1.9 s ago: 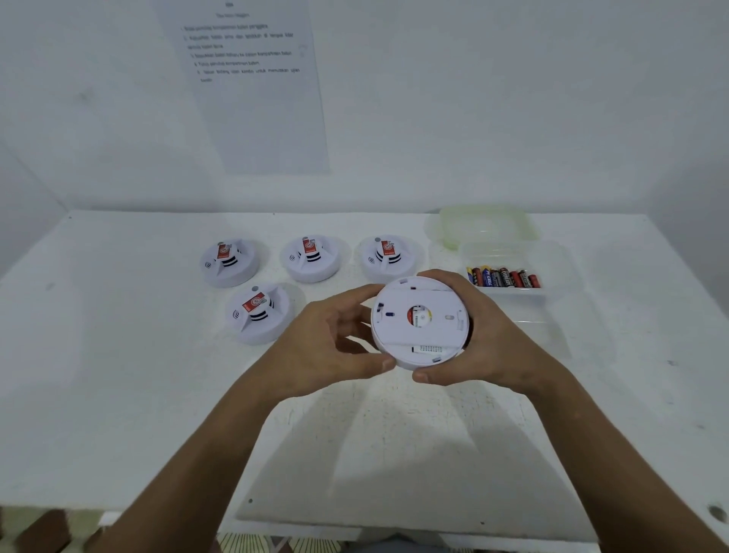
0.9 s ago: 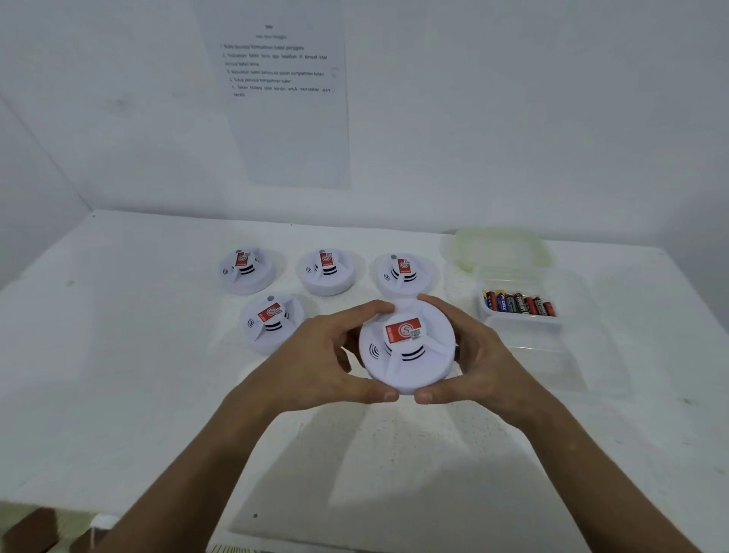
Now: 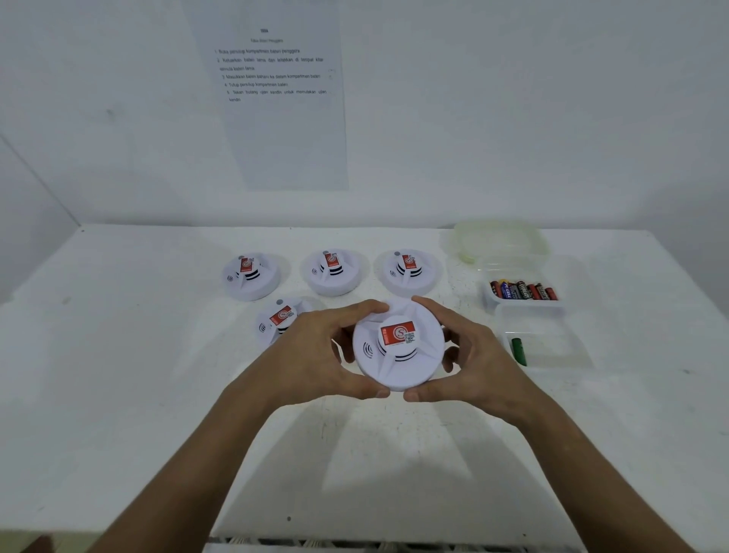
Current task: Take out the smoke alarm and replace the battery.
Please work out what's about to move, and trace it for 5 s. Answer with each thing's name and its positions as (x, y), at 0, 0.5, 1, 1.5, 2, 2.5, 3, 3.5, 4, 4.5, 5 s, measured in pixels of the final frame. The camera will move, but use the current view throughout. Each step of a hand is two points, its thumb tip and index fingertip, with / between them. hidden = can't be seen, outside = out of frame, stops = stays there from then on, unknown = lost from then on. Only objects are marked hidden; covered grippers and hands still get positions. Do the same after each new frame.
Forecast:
white round smoke alarm: (399, 343) (412, 347) (414, 337) (405, 339) (409, 336) (400, 336) (395, 332) (388, 323) (381, 328) (377, 322) (382, 317)
left hand: (388, 391)/(389, 305) (400, 395)/(403, 309) (406, 380)/(404, 303) (397, 377)/(397, 303) (399, 375)/(399, 298) (392, 375)/(389, 302) (388, 369)/(383, 296) (379, 356)/(374, 289) (375, 359)/(372, 315) (372, 355)/(364, 322) (280, 332)/(265, 294)
right hand: (404, 397)/(407, 303) (417, 402)/(417, 307) (420, 392)/(420, 300) (409, 389)/(412, 298) (413, 386)/(415, 298) (404, 384)/(406, 297) (400, 377)/(403, 296) (391, 361)/(399, 288) (383, 367)/(387, 303) (378, 358)/(384, 308) (306, 343)/(311, 296)

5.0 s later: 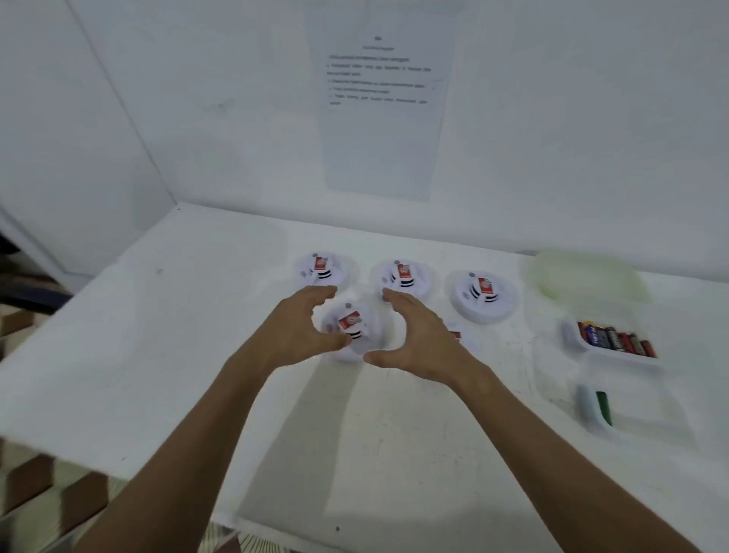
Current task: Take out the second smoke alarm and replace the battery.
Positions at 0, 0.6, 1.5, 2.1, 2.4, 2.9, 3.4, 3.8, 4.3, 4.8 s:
white round smoke alarm: (350, 328) (363, 325) (676, 377) (675, 395) (657, 392) (639, 390) (661, 386) (695, 400) (723, 415) outside
white plastic mounting plate: hidden hidden (682, 373) (680, 392) (662, 389) (641, 387) (585, 358) (521, 430) (578, 445) (578, 445)
black AA battery: hidden hidden hidden hidden hidden hidden (672, 383) (706, 402) outside outside
blue and red AA battery: hidden hidden hidden hidden hidden hidden (640, 378) (672, 395) (699, 409) outside
left hand: (351, 339)/(339, 298) (353, 361)/(356, 310) (661, 402)/(660, 331) (678, 438)/(631, 367) (658, 430)/(618, 364) (649, 428)/(607, 353) (589, 401)/(555, 344) (530, 468)/(501, 416) (672, 430)/(662, 396) (719, 431)/(710, 390)
right hand: (373, 354)/(383, 307) (364, 365)/(368, 283) (668, 445)/(664, 326) (659, 448)/(665, 346) (643, 449)/(642, 350) (628, 444)/(622, 350) (652, 446)/(651, 349) (695, 467)/(673, 357) (723, 474)/(695, 366) outside

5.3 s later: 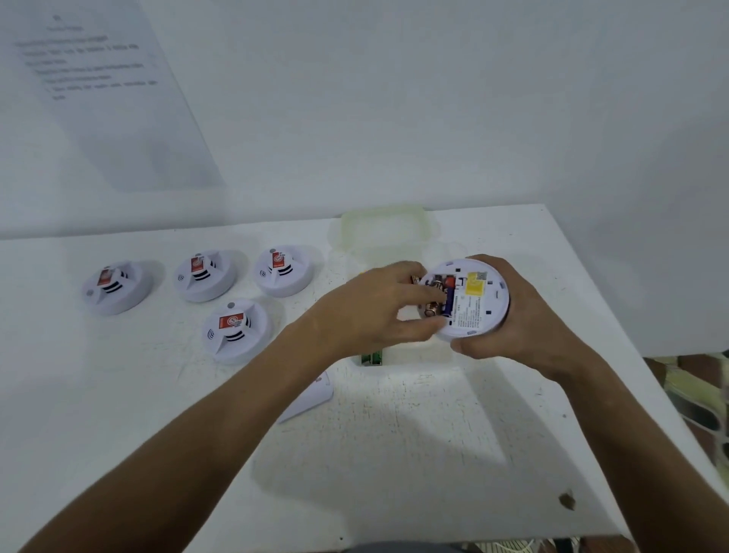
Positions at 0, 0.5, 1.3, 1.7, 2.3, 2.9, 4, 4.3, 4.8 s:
white round smoke alarm: (464, 299) (472, 298) (473, 318) (466, 317) (457, 317) (495, 307) (510, 310) (509, 312) (496, 306)
black AA battery: (435, 296) (388, 273) (395, 337) stops
blue and red AA battery: (449, 296) (459, 295) (460, 314) (449, 313) (442, 313) (414, 298) (405, 329) stops
red AA battery: (424, 282) (424, 282) (424, 282) (424, 282) (424, 282) (424, 282) (427, 285) (428, 285) (473, 279)
left hand: (440, 315)/(443, 298) (394, 277)/(397, 276) (393, 310)/(394, 307) (444, 322)/(451, 294) (443, 331)/(442, 294) (413, 288)/(415, 277) (438, 284)/(421, 266) (438, 280)/(425, 274) (478, 267)/(476, 257)
right hand: (451, 347)/(451, 271) (462, 346)/(464, 271) (465, 368)/(464, 286) (456, 362)/(455, 281) (446, 359)/(447, 281) (481, 354)/(487, 278) (499, 354)/(502, 282) (496, 352)/(501, 282) (481, 350)/(490, 276)

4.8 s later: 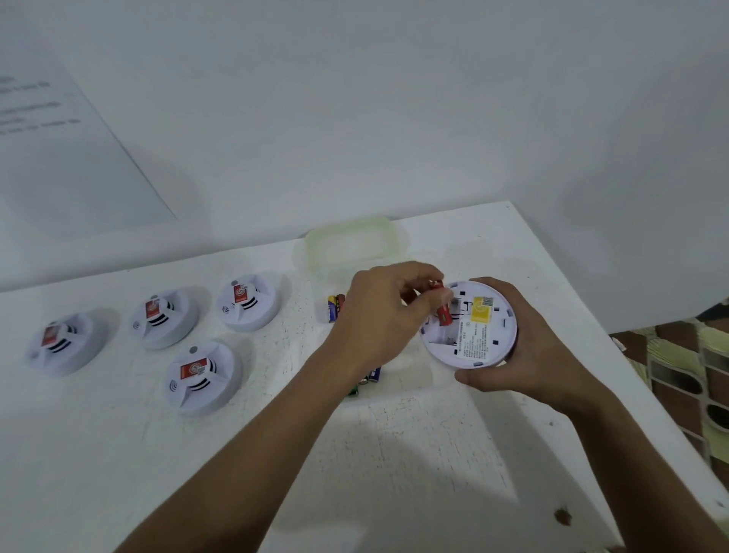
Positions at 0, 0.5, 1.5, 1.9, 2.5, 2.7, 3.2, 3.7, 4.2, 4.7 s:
white round smoke alarm: (469, 325) (466, 328) (467, 317) (483, 323) (453, 319) (439, 328) (380, 344) (310, 378) (338, 373) (312, 396)
white plastic mounting plate: (298, 433) (298, 433) (298, 433) (298, 433) (298, 433) (298, 433) (298, 433) (298, 433) (267, 441) (244, 455)
red AA battery: (441, 302) (446, 324) (452, 315) (467, 321) (437, 316) (419, 325) (365, 340) (297, 375) (327, 368) (303, 392)
black AA battery: (388, 301) (388, 301) (388, 301) (385, 296) (398, 272) (400, 318) (345, 347) (275, 381) (307, 378) (281, 401)
left hand: (445, 289)/(441, 277) (451, 383)/(448, 288) (390, 277)/(380, 256) (404, 301)/(387, 283) (398, 265)/(388, 260) (405, 322)/(397, 315) (350, 370)/(343, 361) (282, 402)/(246, 349) (277, 469)/(246, 417) (245, 502)/(223, 457)
right hand: (458, 374)/(459, 292) (458, 378)/(453, 289) (462, 366)/(457, 283) (477, 372)/(474, 290) (445, 372)/(443, 284) (428, 380)/(425, 289) (378, 403)/(368, 306) (326, 440)/(291, 345) (345, 437)/(317, 333) (316, 465)/(296, 359)

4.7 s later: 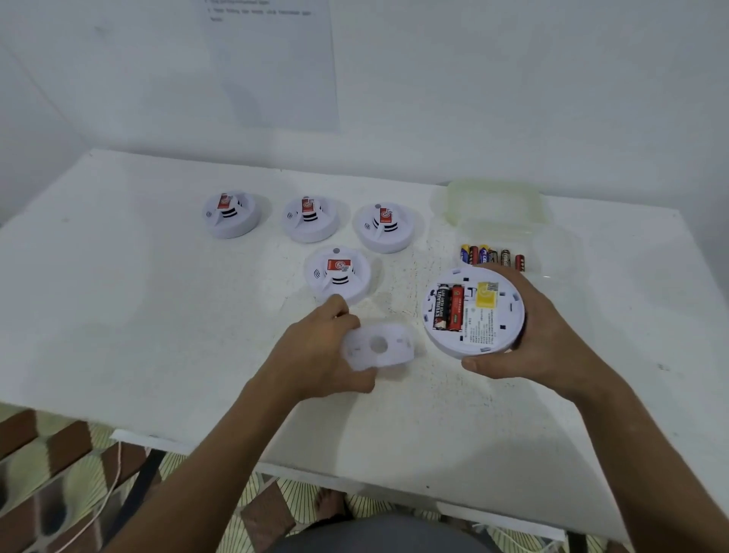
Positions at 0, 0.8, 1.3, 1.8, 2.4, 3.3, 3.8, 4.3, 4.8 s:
white round smoke alarm: (474, 311) (347, 300) (345, 291) (346, 291) (335, 293) (333, 303) (333, 303) (319, 306) (304, 309)
white plastic mounting plate: (378, 345) (343, 296) (340, 287) (341, 288) (333, 290) (336, 298) (352, 305) hidden hidden
left hand: (377, 380)/(354, 342) (316, 330)/(331, 276) (321, 321)/(329, 268) (325, 319)/(336, 262) (320, 326)/(336, 260) (299, 331)/(334, 269) (293, 306)/(312, 241) (296, 352)/(313, 260) (279, 354)/(298, 268)
right hand: (465, 368)/(464, 276) (336, 347)/(347, 261) (336, 339)/(345, 252) (336, 339)/(347, 250) (327, 340)/(339, 253) (326, 350)/(328, 259) (329, 356)/(329, 253) (316, 363)/(329, 260) (303, 369)/(312, 265)

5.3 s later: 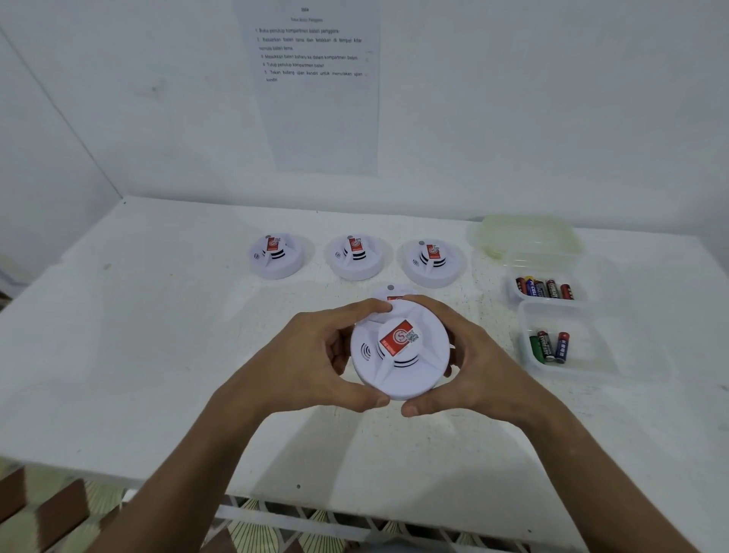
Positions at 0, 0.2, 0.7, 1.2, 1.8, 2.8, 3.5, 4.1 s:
white round smoke alarm: (400, 349) (400, 349) (403, 346) (406, 346) (406, 342) (405, 338) (383, 329) (330, 305)
left hand: (387, 395)/(396, 310) (385, 398)/(396, 311) (389, 396)/(398, 305) (397, 392)/(403, 300) (396, 385)/(399, 297) (396, 379)/(398, 290) (369, 368)/(374, 286) (319, 339)/(318, 269)
right hand: (401, 410)/(397, 303) (402, 410)/(398, 304) (402, 407)/(400, 300) (408, 404)/(403, 305) (407, 398)/(406, 300) (409, 392)/(404, 299) (381, 379)/(384, 288) (327, 344)/(336, 270)

